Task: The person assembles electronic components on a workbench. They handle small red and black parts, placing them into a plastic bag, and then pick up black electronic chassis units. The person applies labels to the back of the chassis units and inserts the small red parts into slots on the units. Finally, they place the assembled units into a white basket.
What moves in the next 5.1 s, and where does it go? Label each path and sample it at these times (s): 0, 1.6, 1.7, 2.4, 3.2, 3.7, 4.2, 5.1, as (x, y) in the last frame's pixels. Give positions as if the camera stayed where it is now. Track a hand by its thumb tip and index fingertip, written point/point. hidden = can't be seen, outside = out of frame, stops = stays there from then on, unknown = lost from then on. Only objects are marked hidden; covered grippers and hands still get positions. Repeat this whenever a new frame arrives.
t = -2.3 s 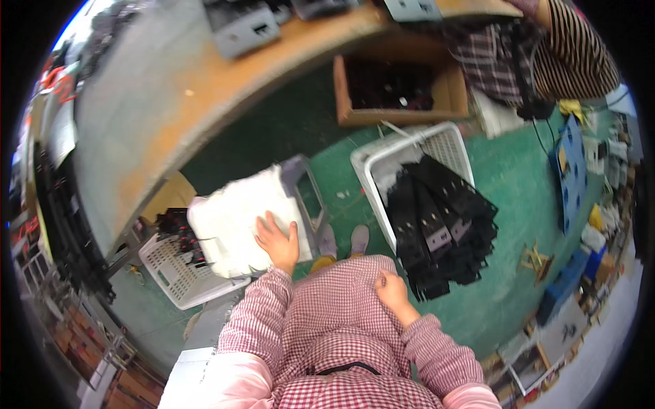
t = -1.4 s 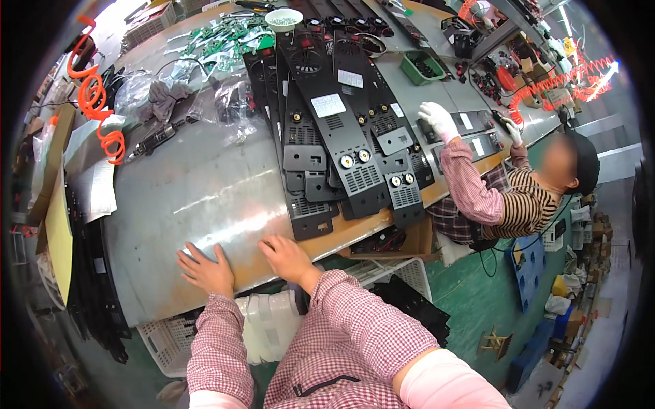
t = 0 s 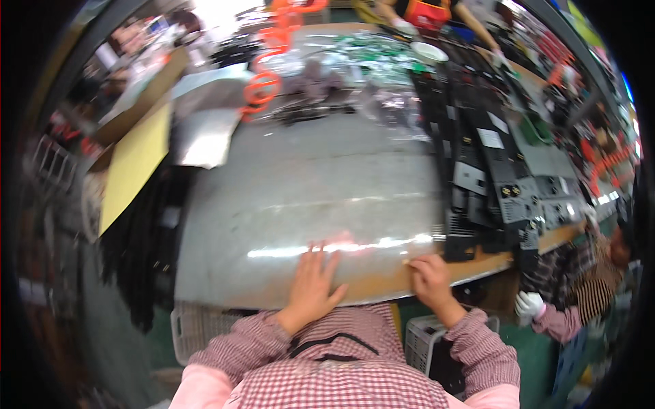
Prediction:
left hand: (344, 289)/(336, 257) (250, 301)/(248, 294) (251, 297)/(248, 290) (248, 278)/(242, 267) (343, 281)/(354, 255) (369, 269)/(374, 239) unknown
right hand: (417, 270)/(413, 264) (390, 270)/(393, 266) (400, 267)/(403, 263) (409, 306)/(412, 302) (418, 299)/(416, 296) (401, 283)/(400, 279) (391, 275)/(391, 272) (387, 275)/(389, 271)

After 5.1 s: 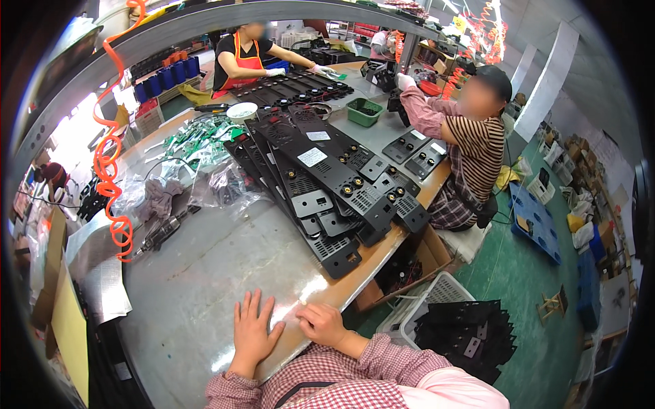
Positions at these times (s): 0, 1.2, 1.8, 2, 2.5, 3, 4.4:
right hand: (301, 318)/(301, 315) (298, 323)/(296, 317) (301, 322)/(298, 317) (306, 319)/(303, 316) (308, 318)/(304, 315) (302, 319)/(300, 316) (425, 172)/(410, 155)

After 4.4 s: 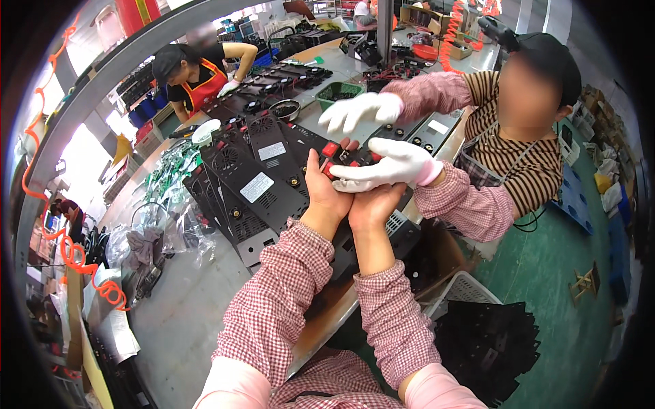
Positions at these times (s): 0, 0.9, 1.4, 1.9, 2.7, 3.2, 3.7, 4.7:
handful of red and black switches: (348, 158) (276, 229) (205, 295) (197, 289) stops
clear plastic bag of switches: (191, 229) (191, 229) (191, 229) (191, 229) (188, 225) (187, 234) (189, 236) (181, 243)
left hand: (311, 147)/(348, 136) (263, 187)/(285, 174) (191, 276)/(196, 273) (176, 276)/(184, 268) (190, 241)/(188, 225) (159, 240)/(164, 220) (159, 248)/(165, 235) (145, 229)/(160, 224)
right hand: (409, 175)/(387, 153) (318, 194)/(315, 171) (211, 269)/(212, 263) (220, 265)/(223, 253) (197, 256)/(202, 243) (225, 242)/(217, 225) (219, 231)/(211, 216) (192, 220)/(199, 221)

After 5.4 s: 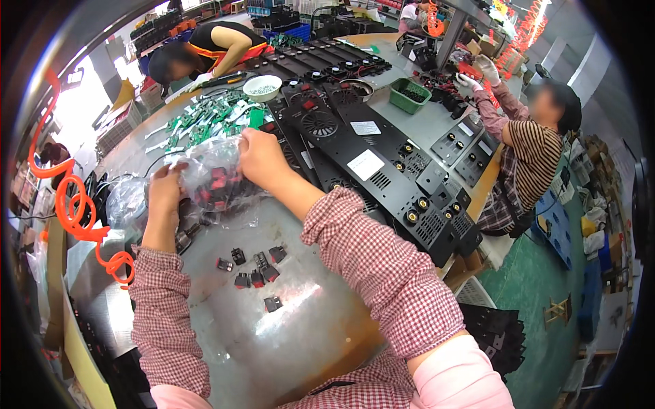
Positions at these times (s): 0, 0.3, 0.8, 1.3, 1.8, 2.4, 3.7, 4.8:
handful of red and black switches: (255, 270) (255, 270) (255, 270) (255, 270) (255, 270) (258, 263) (255, 242) (255, 245)
clear plastic bag of switches: (215, 178) (226, 176) (239, 196) stops
left hand: (175, 165)/(178, 163) (202, 187)/(196, 177) (247, 260)/(235, 226) (309, 223)/(296, 201) (320, 233)/(307, 200) (292, 304)/(285, 280) (269, 269)/(244, 237) (250, 260)/(235, 235)
right hand: (238, 142)/(240, 148) (252, 145)/(248, 143) (388, 183)/(366, 172) (436, 240)/(414, 224) (373, 259)/(379, 230) (334, 320)/(329, 298) (263, 268)/(269, 236) (253, 285)/(254, 253)

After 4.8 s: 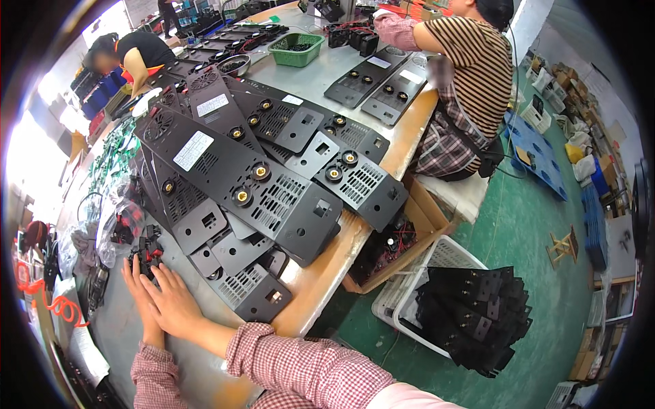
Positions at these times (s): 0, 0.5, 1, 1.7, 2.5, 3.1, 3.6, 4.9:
left hand: (157, 277)/(135, 256) (160, 278)/(137, 257) (164, 277)/(139, 255) (165, 274)/(138, 253) (113, 230)/(112, 213) (182, 328)/(152, 308) (115, 345)/(101, 342) (179, 279)/(166, 256)
right hand: (153, 303)/(146, 272) (155, 301)/(150, 273) (161, 301)/(158, 277) (161, 294)/(161, 272) (227, 225)/(221, 202) (197, 283)/(188, 267) (245, 352)/(220, 325) (231, 313)/(232, 286)

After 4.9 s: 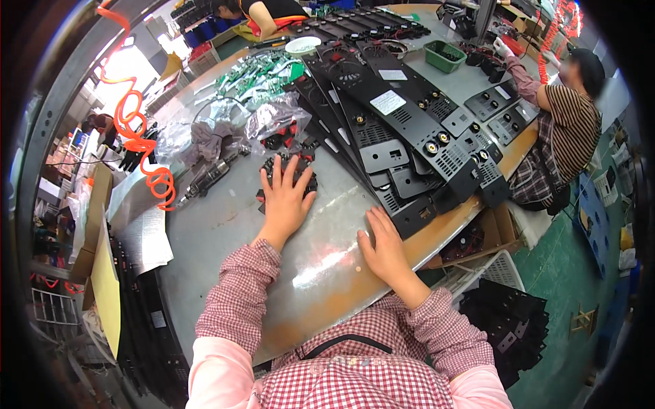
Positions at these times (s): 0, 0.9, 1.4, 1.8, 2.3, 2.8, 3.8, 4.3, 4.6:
left hand: (313, 195)/(313, 172) (290, 199)/(294, 180) (287, 191)/(258, 163) (311, 205)/(288, 177) (307, 206)/(287, 179) (306, 205)/(290, 180) (303, 207)/(297, 194) (289, 201)/(290, 188) (343, 236)/(340, 214)
right hand: (361, 235)/(369, 214) (366, 240)/(366, 229) (361, 239)/(360, 229) (359, 239)/(359, 230) (358, 241)/(358, 233) (358, 243)/(356, 235) (377, 245)/(373, 239) (447, 313)/(443, 311) (468, 350)/(476, 350)

